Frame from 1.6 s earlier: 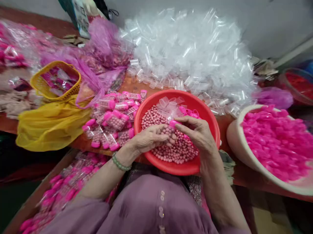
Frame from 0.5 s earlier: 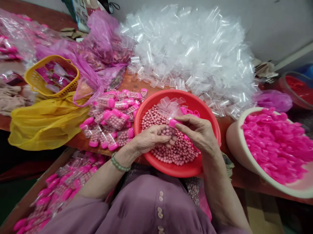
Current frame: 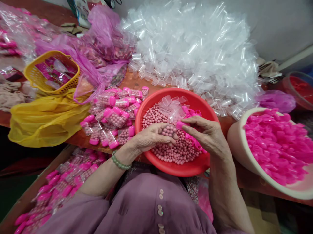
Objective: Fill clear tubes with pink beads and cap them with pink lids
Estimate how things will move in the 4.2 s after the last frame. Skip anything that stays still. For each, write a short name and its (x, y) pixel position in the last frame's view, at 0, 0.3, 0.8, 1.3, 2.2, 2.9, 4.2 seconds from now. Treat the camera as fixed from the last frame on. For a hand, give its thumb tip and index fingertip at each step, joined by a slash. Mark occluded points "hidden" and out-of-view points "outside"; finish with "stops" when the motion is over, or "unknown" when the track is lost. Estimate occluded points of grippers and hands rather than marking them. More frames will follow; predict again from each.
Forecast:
clear tube of pink beads: (169, 131) (169, 129) (171, 127) (168, 129) (166, 129) (163, 128) (151, 148)
pink lid: (179, 125) (178, 124) (178, 118) (172, 120) (171, 119) (166, 117) (150, 137)
left hand: (175, 141)/(177, 133) (174, 135)/(176, 131) (174, 131)/(178, 124) (174, 133)/(179, 125) (168, 120)/(170, 129) (165, 118)/(167, 126) (150, 125)/(154, 138)
right hand: (181, 127)/(179, 121) (179, 126)/(177, 121) (179, 121)/(179, 114) (173, 121)/(172, 116) (171, 118)/(171, 116) (153, 136)/(166, 111) (149, 148)/(145, 131)

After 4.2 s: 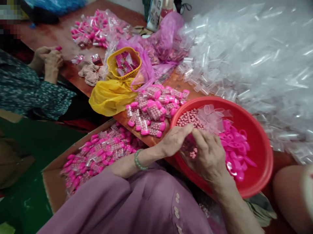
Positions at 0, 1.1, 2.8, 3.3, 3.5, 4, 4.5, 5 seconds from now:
clear tube of pink beads: hidden (215, 128) hidden (205, 138) (206, 136) (202, 130) (205, 132) (212, 149)
left hand: (194, 125)/(193, 139) (211, 127)/(215, 126) (193, 131)/(195, 129) (195, 139)/(196, 139) (203, 143)/(204, 137) (211, 140)/(208, 133) (211, 140)/(209, 138) (217, 157)/(220, 156)
right hand: (184, 146)/(193, 129) (212, 136)/(216, 132) unknown

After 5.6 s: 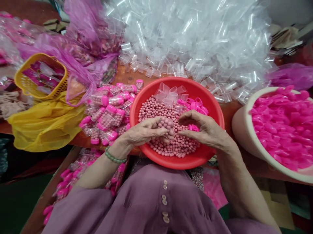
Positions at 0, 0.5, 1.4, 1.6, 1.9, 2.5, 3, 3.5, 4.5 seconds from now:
clear tube of pink beads: (166, 126) (163, 131) (161, 123) (160, 123) (159, 123) (161, 129) (161, 128) (161, 128) (157, 128)
pink lid: hidden hidden (172, 127) (170, 126) (170, 123) (164, 118) (170, 117) (167, 113) (155, 116)
left hand: (169, 133)/(171, 129) (164, 146)/(175, 126) (172, 128)/(169, 122) (172, 129)/(168, 122) (172, 129)/(167, 122) (167, 135)/(173, 129) (162, 128)/(172, 128) (160, 125)/(170, 127) (162, 122)/(171, 119)
right hand: (178, 133)/(179, 123) (191, 129)/(189, 130) (178, 131)/(175, 131) (175, 124)/(175, 122) (170, 127)/(172, 120) (169, 118)/(165, 111) (176, 118)/(170, 112) (173, 112)/(172, 104) (155, 132)/(157, 109)

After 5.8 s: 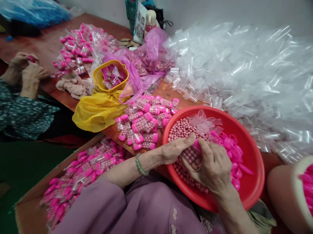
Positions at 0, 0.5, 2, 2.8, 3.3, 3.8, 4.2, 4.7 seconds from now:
clear tube of pink beads: (191, 155) (156, 155) (118, 126) stops
pink lid: (197, 145) (160, 145) (119, 120) stops
clear tube of pink beads: hidden hidden (197, 146) (198, 144) (200, 142) (197, 141) (193, 141) (194, 137)
pink lid: hidden hidden hidden hidden hidden (219, 138) (203, 138) (217, 135)
left hand: (199, 135)/(205, 156) (162, 139)/(166, 147) (190, 153)/(201, 136) (204, 157)/(200, 148) (207, 154)/(205, 149) (207, 150)/(199, 147) (208, 152)/(203, 147) (202, 149)/(203, 137)
right hand: (185, 153)/(196, 139) (170, 162)/(166, 147) (200, 151)/(195, 145) (204, 153)/(207, 152) (203, 152)/(198, 152) (219, 146)/(215, 131) (208, 144)/(202, 137) (223, 141)/(219, 134)

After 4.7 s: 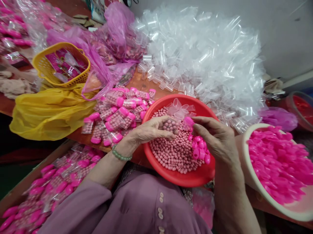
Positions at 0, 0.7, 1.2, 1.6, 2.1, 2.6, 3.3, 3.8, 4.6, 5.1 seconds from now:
pink lid: (189, 122) (177, 131) (181, 127) (179, 112) (175, 113) (172, 115) (170, 116) (169, 117) stops
left hand: (177, 137)/(178, 125) (180, 131)/(174, 120) (173, 116)/(177, 120) (174, 128)/(179, 121) (178, 129)/(183, 121) (180, 127)/(184, 119) (177, 124)/(179, 122) (174, 125)/(178, 124) (168, 108)/(174, 117) (166, 107)/(172, 115)
right hand: (194, 126)/(191, 120) (188, 133)/(193, 125) (181, 130)/(178, 119) (176, 112)/(178, 107) (174, 114)/(174, 109) (171, 115)/(171, 111) (160, 132)/(169, 109) (163, 129)/(168, 109) (160, 132)/(163, 112) (162, 130)/(165, 109)

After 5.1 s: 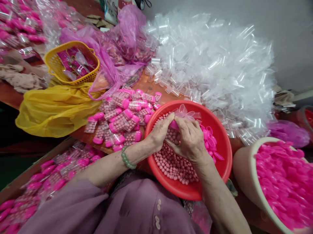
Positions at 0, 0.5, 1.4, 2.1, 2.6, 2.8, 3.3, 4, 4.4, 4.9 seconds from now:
empty clear tube: hidden hidden hidden hidden hidden hidden hidden (196, 123) (187, 122) (193, 129)
left hand: (173, 114)/(179, 122) (174, 117)/(184, 125) (171, 114)/(178, 122) (168, 113)/(186, 126) (171, 115)/(190, 124) (173, 121)/(184, 130) (105, 126)/(103, 118) (193, 126)/(190, 120) (179, 124)/(182, 118) (191, 136)/(191, 129)
right hand: (167, 138)/(172, 117) (164, 141)/(175, 117) (163, 139)/(171, 119) (169, 140)/(181, 117) (166, 144)/(176, 120) (163, 149)/(171, 123) (162, 148)/(162, 135) (202, 128)/(200, 125) (187, 123)/(187, 121) (201, 128)/(197, 120)

